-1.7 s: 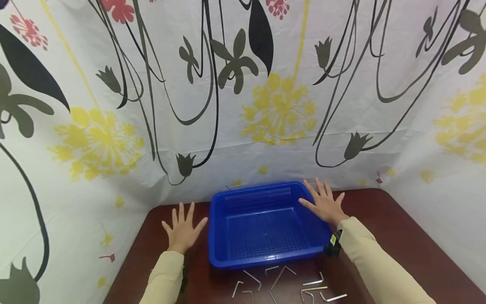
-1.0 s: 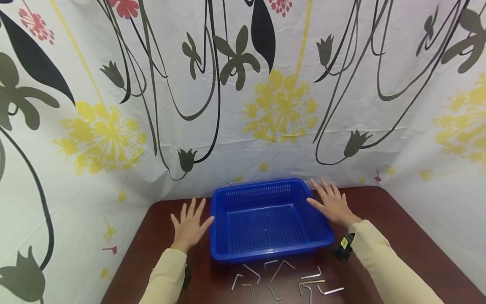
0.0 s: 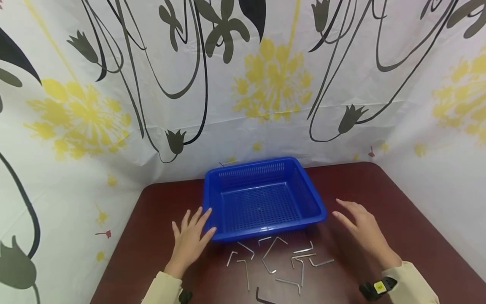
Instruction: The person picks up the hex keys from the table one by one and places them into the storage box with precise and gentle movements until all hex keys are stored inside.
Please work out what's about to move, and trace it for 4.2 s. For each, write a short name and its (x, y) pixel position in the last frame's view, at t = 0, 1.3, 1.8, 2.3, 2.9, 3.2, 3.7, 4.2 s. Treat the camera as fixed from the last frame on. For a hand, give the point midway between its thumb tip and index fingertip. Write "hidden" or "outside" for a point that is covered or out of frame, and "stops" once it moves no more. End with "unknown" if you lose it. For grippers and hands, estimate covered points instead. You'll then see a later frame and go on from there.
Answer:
silver hex key: (320, 264) (316, 260) (315, 259) (318, 255) (323, 234) (319, 215) (307, 201) (296, 189)
right hand: (339, 207) (324, 259) (323, 259) (328, 256) (334, 235) (331, 216) (318, 201) (308, 189)

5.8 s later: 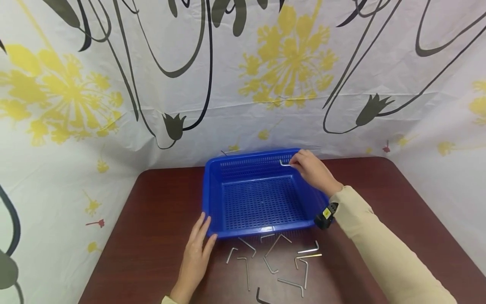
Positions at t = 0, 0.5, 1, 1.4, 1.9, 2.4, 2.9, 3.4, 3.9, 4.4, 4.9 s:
silver hex key: (286, 165) (280, 163) (279, 169) (277, 177) (276, 184) (276, 187) (276, 187) (277, 188) (281, 188) stops
left hand: (217, 226) (217, 227) (217, 227) (217, 227) (217, 227) (217, 226) (217, 227) (216, 226) (217, 227) (218, 232) (235, 247)
right hand: (296, 165) (290, 164) (288, 169) (284, 176) (284, 182) (285, 186) (284, 186) (284, 186) (284, 178) (290, 171) (294, 177)

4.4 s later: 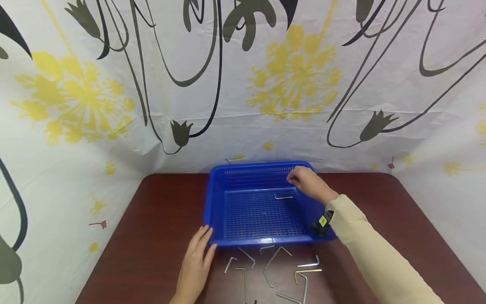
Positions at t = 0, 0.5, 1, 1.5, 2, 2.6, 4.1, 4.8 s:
black hex key: (256, 302) (256, 302) (256, 302) (256, 302) (256, 302) outside outside (284, 289)
left hand: (219, 238) (234, 254) (250, 270) (262, 285) (269, 300) outside outside (268, 282)
right hand: (293, 181) (296, 187) (305, 201) (311, 218) (314, 229) (319, 235) stops

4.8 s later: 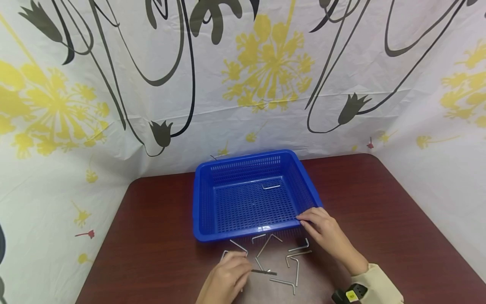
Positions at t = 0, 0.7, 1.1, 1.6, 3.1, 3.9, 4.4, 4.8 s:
black hex key: (260, 272) (246, 233) (242, 212) (244, 195) (251, 174) (256, 189) (252, 196) (251, 198)
left hand: (256, 270) (242, 232) (237, 213) (239, 194) (248, 176) (252, 188) (248, 196) (248, 199)

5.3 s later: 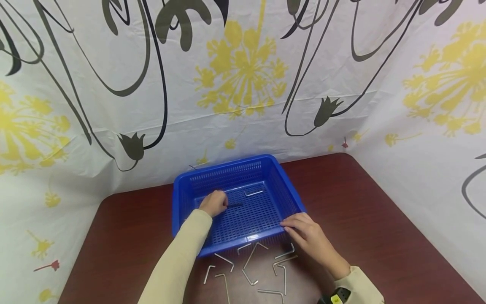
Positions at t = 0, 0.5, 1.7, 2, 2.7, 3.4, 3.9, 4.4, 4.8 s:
left hand: (230, 208) (231, 207) (227, 194) (224, 208) (216, 247) stops
right hand: (287, 227) (287, 227) (298, 221) (301, 230) (300, 264) (295, 264) (294, 259) stops

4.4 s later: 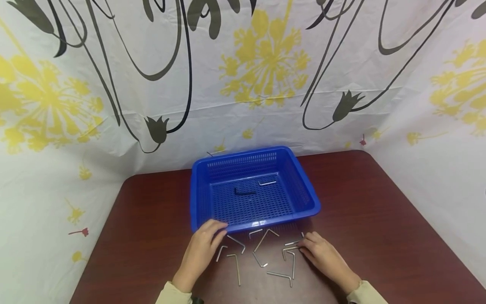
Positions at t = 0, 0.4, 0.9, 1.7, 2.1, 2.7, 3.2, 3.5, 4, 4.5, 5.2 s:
pale gold hex key: (292, 248) (291, 247) (292, 243) (299, 228) (302, 215) (295, 191) (289, 181) (286, 175) (282, 169) (277, 169) (272, 164)
right hand: (304, 247) (304, 247) (307, 243) (318, 228) (320, 217) (313, 193) (306, 182) (302, 176) (298, 170) (292, 168) (287, 164)

